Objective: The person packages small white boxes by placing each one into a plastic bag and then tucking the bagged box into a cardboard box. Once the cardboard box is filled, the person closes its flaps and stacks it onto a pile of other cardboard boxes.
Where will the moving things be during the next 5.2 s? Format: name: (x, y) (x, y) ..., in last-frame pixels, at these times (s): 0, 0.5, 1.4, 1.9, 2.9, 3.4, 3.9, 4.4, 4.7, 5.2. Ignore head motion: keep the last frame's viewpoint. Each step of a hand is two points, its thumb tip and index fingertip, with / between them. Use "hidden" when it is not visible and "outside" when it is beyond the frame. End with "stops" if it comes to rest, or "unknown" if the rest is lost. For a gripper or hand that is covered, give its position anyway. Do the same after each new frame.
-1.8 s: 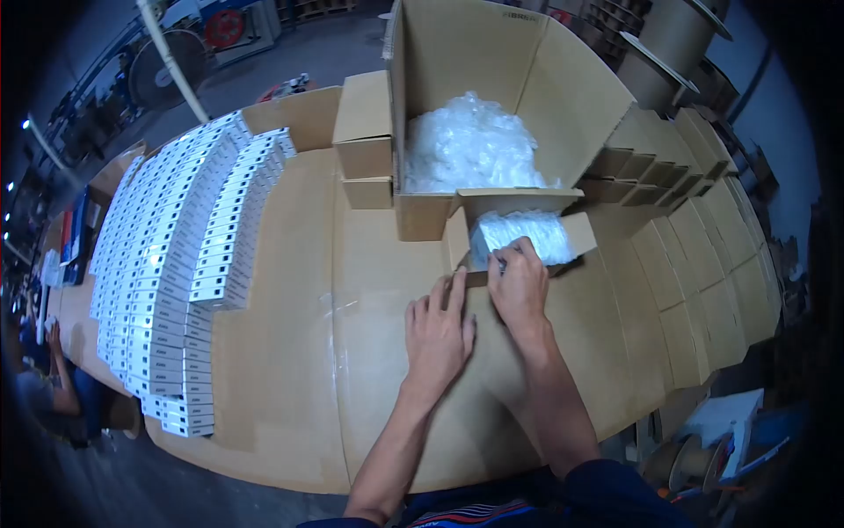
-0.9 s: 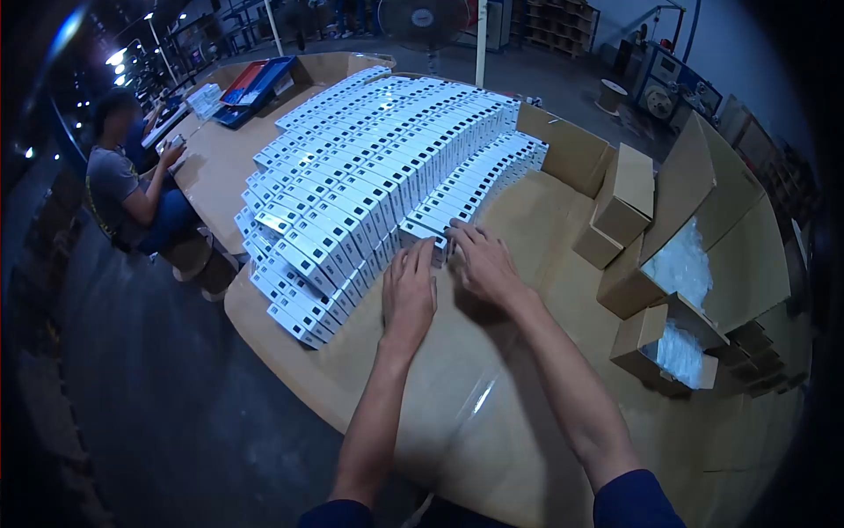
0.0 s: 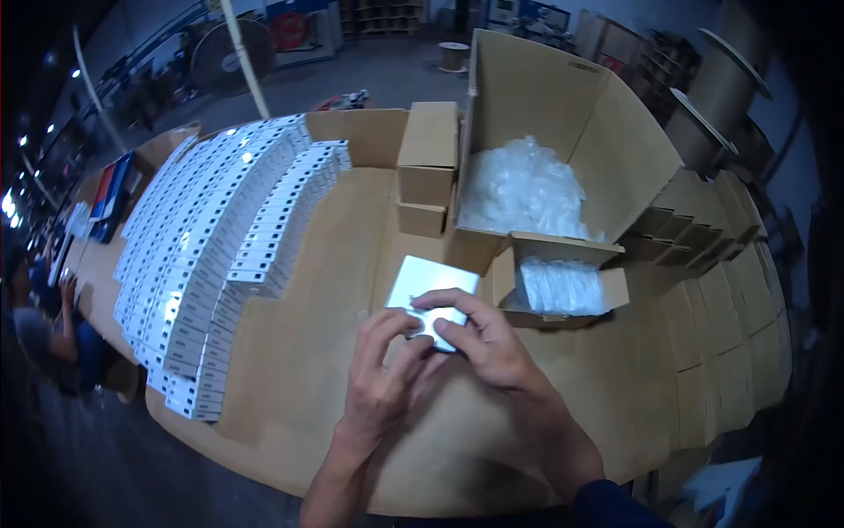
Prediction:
small white box: (433, 298) (622, 158) (597, 160) (601, 332) (541, 441) (530, 459) (546, 466) (556, 447) (560, 445) (590, 436)
clear plastic bag: hidden (541, 183) (557, 150) (557, 330) (509, 459) (510, 475) (518, 473) (511, 443) (518, 434) (498, 458)
left hand: (430, 354)/(429, 336) (524, 194)/(521, 184) (528, 120)/(520, 125) (529, 299)/(536, 298) (504, 467)/(497, 466) (513, 473)/(526, 450) (515, 453)/(527, 419) (464, 433)/(451, 407) (466, 452)/(462, 428) (495, 468)/(490, 445)
right hand: (435, 323)/(416, 303) (606, 187)/(601, 159) (575, 160)/(573, 170) (583, 344)/(577, 351) (525, 465)/(531, 454) (516, 483)/(523, 475) (540, 482)/(538, 478) (539, 460)/(535, 457) (544, 456)/(538, 453) (589, 448)/(597, 425)

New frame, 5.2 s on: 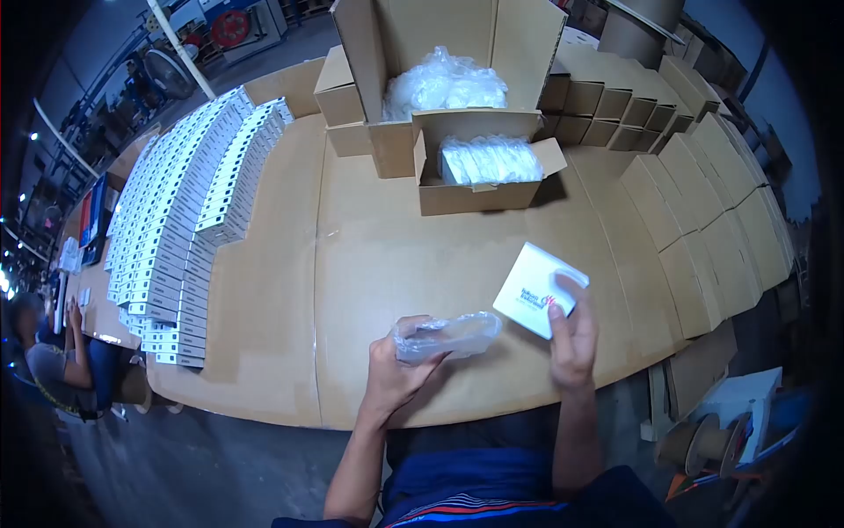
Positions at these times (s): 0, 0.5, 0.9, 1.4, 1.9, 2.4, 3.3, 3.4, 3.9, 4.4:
small white box: (539, 290) (467, 310) (447, 308) (444, 310) (449, 333) (446, 334) (445, 330) (448, 333) (458, 327) (452, 330)
left hand: (446, 349)/(433, 321) (452, 358)/(442, 329) (459, 354)/(444, 330) (417, 337)/(429, 326) (403, 330)/(420, 303) (401, 325)/(407, 292) (410, 313)/(429, 318) (401, 312)/(422, 318) (369, 317)/(384, 318) (434, 345)/(411, 321)
right hand: (547, 311)/(548, 280) (498, 324)/(487, 317) (495, 309)/(461, 300) (485, 310)/(458, 289) (486, 314)/(481, 308) (453, 347)/(461, 313) (463, 348)/(457, 330) (462, 346)/(458, 324) (473, 339)/(475, 317) (470, 334)/(470, 312)

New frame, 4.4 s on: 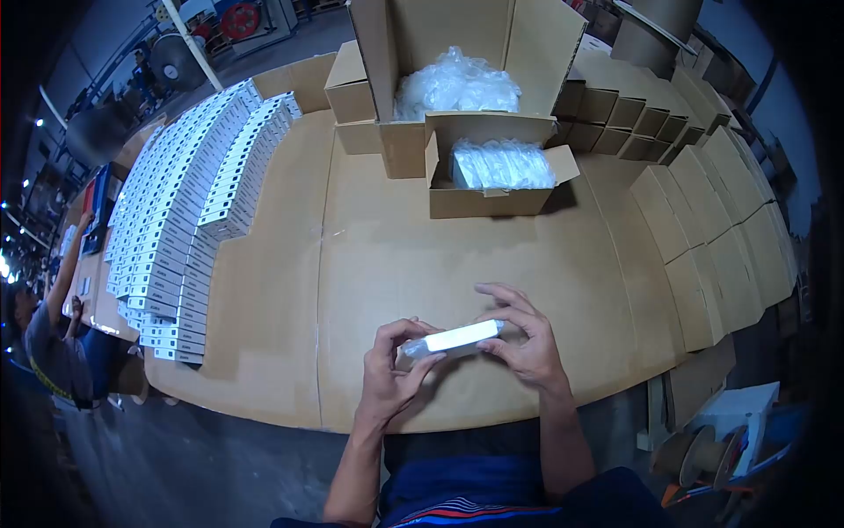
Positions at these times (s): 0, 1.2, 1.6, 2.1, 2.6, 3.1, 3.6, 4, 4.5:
small white box: (460, 339) (457, 143) (457, 163) stops
clear plastic bag: (452, 342) (456, 139) (458, 160) stops
small white box: (212, 222) (212, 222) (212, 222) (212, 222) (212, 222) (225, 241) (250, 237) (438, 119) (508, 41)
left hand: (440, 352)/(419, 328) (441, 219)/(426, 175) (431, 222)/(429, 181) (404, 238)/(389, 189) (230, 245)/(205, 221) (220, 256)/(213, 240) (253, 268)/(239, 246) (398, 125)/(393, 114) (462, 57)/(451, 55)
right hand: (477, 343)/(479, 321) (468, 170)/(473, 154) (458, 182)/(461, 175) (443, 204)/(455, 162) (251, 223)/(233, 204) (246, 217)/(227, 205) (256, 232)/(249, 204) (443, 127)/(426, 123) (498, 48)/(492, 36)

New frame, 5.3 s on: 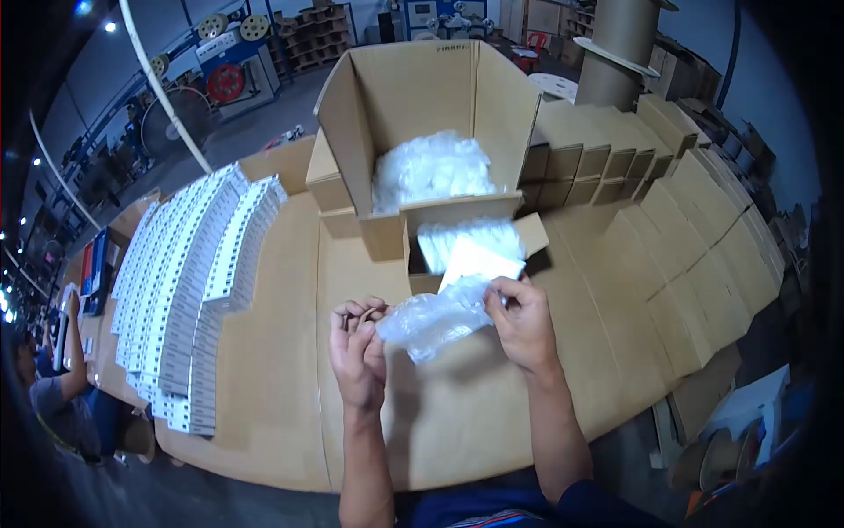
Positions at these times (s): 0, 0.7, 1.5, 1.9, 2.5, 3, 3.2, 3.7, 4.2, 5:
small white box: (480, 269) (461, 397) (474, 388) (477, 395) (485, 407) (499, 391) (482, 392) (491, 379) (433, 402) (422, 387)
clear plastic bag: (437, 317) (434, 413) (441, 417) (454, 422) (443, 429) (453, 396) (438, 405) (445, 428) (444, 425) (430, 414)
left hand: (368, 320)/(362, 309) (402, 396)/(413, 401) (441, 416)/(430, 408) (440, 407)/(438, 404) (425, 392)/(425, 372) (422, 421)/(394, 368) (465, 435)/(438, 396) (461, 440)/(431, 410) (459, 435)/(428, 404) (392, 409)/(405, 389)
right hand: (474, 294)/(475, 295) (437, 426)/(452, 411) (456, 416)/(466, 413) (463, 422)/(469, 413) (473, 434)/(476, 426) (484, 412)/(481, 411) (473, 420)/(474, 411) (509, 393)/(532, 361) (464, 408)/(443, 405) (464, 399)/(459, 371)

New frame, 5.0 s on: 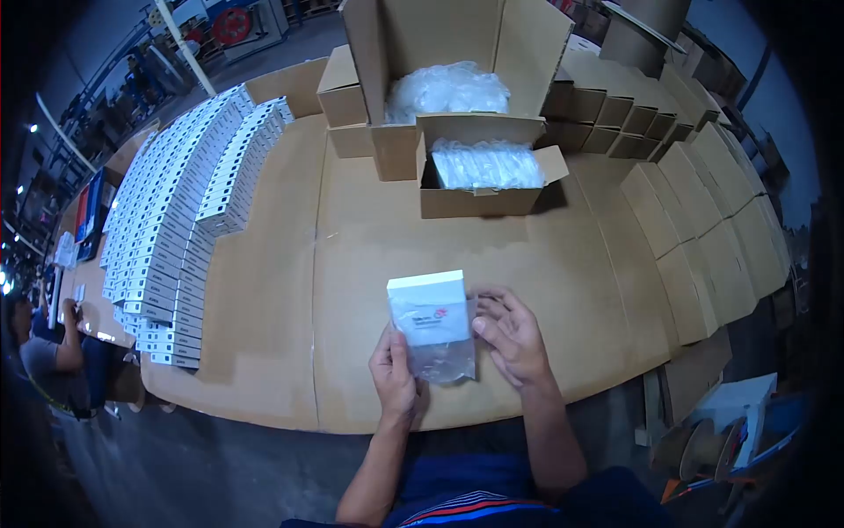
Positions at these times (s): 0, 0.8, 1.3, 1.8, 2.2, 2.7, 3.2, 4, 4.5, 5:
small white box: (429, 309) (440, 328) (459, 335) (445, 331) (450, 340) (462, 344) (465, 334) (437, 144) (429, 168) (430, 169)
clear plastic bag: (437, 339) (442, 327) (453, 338) (440, 327) (442, 338) (454, 345) (459, 335) (436, 139) (431, 163) (431, 165)
left hand: (394, 332)/(409, 312) (388, 325)/(409, 306) (440, 336)/(439, 311) (409, 320)/(424, 322) (404, 320)/(409, 334) (445, 354)/(442, 332) (451, 341)/(444, 302) (425, 211)/(410, 177) (414, 213)/(409, 181) (359, 243)/(346, 203)
right hand: (477, 323)/(473, 291) (480, 322)/(478, 309) (466, 346)/(466, 328) (471, 352)/(470, 335) (462, 350)/(464, 327) (469, 357)/(471, 331) (495, 343)/(492, 331) (443, 155)/(449, 140) (422, 186)/(426, 171) (429, 216)/(427, 169)

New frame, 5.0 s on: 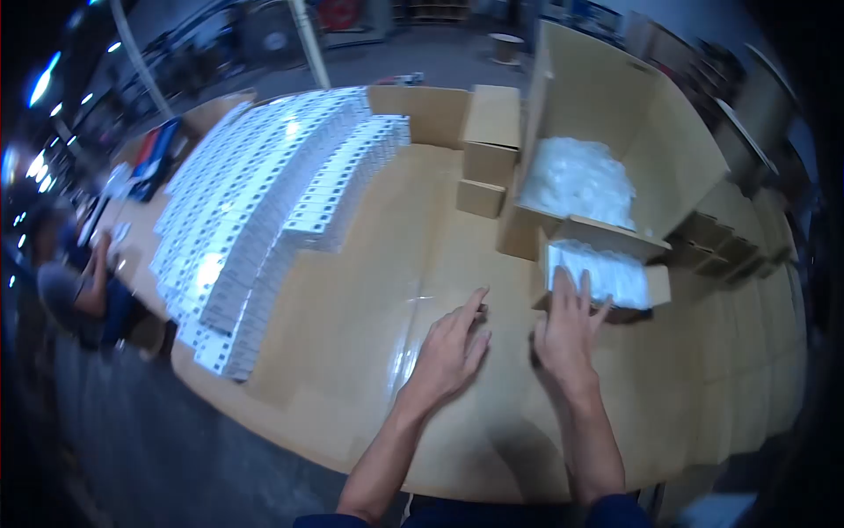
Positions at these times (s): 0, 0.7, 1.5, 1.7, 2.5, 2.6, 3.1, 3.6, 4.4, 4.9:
small white box: (303, 240) (300, 237) (429, 282) (557, 266) (647, 175) (646, 177) (666, 287) (609, 410) (566, 440) (579, 440)
clear plastic bag: hidden hidden hidden hidden (598, 167) (615, 167) (613, 314) (543, 440) (523, 456) (540, 460)
left hand: (481, 333)/(480, 289) (316, 271)/(299, 233) (420, 329)/(423, 312) (527, 302)/(531, 277) (586, 163)/(575, 158) (603, 168)/(596, 164) (554, 286)/(548, 275) (512, 420)/(519, 414) (521, 457)/(510, 419) (535, 459)/(538, 455)
right hand: (547, 317)/(560, 271) (342, 252)/(321, 207) (431, 300)/(412, 272) (559, 286)/(542, 280) (630, 186)/(632, 175) (622, 184)/(629, 175) (653, 309)/(640, 313) (606, 427)/(584, 431) (541, 466)/(550, 458) (551, 467)/(558, 459)

